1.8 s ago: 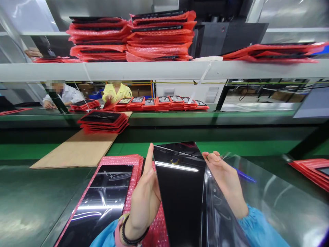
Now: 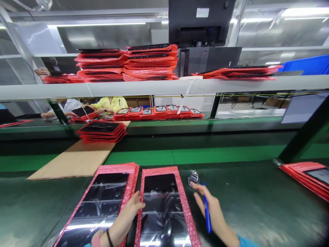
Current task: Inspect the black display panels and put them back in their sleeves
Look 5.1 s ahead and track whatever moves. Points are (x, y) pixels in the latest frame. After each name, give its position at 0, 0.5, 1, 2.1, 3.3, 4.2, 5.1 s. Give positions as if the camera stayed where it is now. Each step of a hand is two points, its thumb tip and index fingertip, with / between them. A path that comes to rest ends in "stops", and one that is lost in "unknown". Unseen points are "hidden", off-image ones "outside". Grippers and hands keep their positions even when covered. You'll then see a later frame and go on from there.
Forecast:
blue pen: (207, 209) (194, 229) (194, 227) (197, 221) (229, 210) (214, 192) (215, 175)
black display panel: (163, 211) (161, 213) (160, 209) (100, 201) stops
black display panel: hidden hidden hidden (165, 212) (164, 198) (154, 174) (170, 171)
red bubble-wrap sleeve: (164, 208) (161, 210) (159, 207) (103, 200) stops
left hand: (143, 200)/(141, 192) (145, 193)/(144, 191) unknown
right hand: (194, 193)/(192, 187) (184, 222)/(179, 216) (184, 223)/(179, 214) (177, 215)/(185, 224) (201, 182)/(196, 189) (181, 172)/(185, 183) (199, 164)/(181, 165)

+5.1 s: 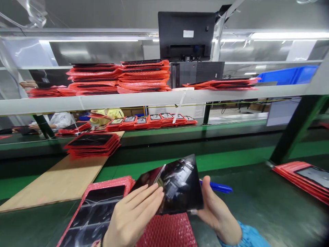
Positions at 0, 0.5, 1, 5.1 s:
blue pen: (216, 187) (215, 203) (227, 215) (215, 193)
black display panel: (170, 187) (168, 184) (173, 186) (174, 199)
left hand: (149, 206)/(166, 196) (175, 231)/(188, 232) unknown
right hand: (199, 175)/(180, 178) (198, 196)/(182, 175) (206, 207)/(187, 173) (198, 181)/(203, 177)

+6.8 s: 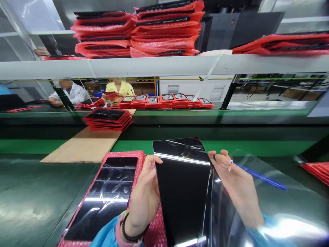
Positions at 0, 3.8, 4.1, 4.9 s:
black display panel: (184, 196) hidden hidden (121, 179)
black display panel: hidden outside outside (328, 245)
stack of panels in red sleeves: (318, 172) outside outside outside
left hand: (157, 167)/(159, 164) outside outside outside/(268, 195)
right hand: (222, 160)/(229, 155) outside outside outside

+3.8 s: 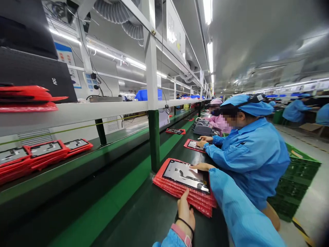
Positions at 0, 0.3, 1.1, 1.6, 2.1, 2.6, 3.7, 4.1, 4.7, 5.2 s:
black display panel: (186, 176) (187, 184) hidden hidden hidden hidden hidden hidden hidden hidden
stack of panels in red sleeves: (185, 187) (187, 195) hidden hidden hidden hidden hidden hidden hidden hidden

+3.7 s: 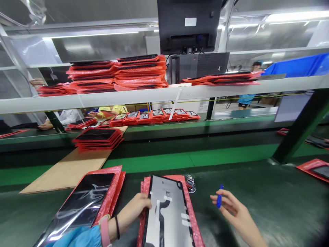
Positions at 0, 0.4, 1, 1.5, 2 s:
blue pen: (220, 197) (239, 186) (201, 195) (211, 199) (218, 186)
black display panel: (169, 214) (160, 195) (157, 173) (156, 172) (153, 167)
left hand: (153, 203)/(153, 205) (148, 173)/(148, 167) (148, 157)/(143, 148) (146, 157)/(140, 148) (142, 156)/(135, 145)
right hand: (217, 202)/(217, 193) (229, 177)/(222, 172) (173, 176)/(181, 187) (178, 177)/(191, 193) (193, 160)/(185, 165)

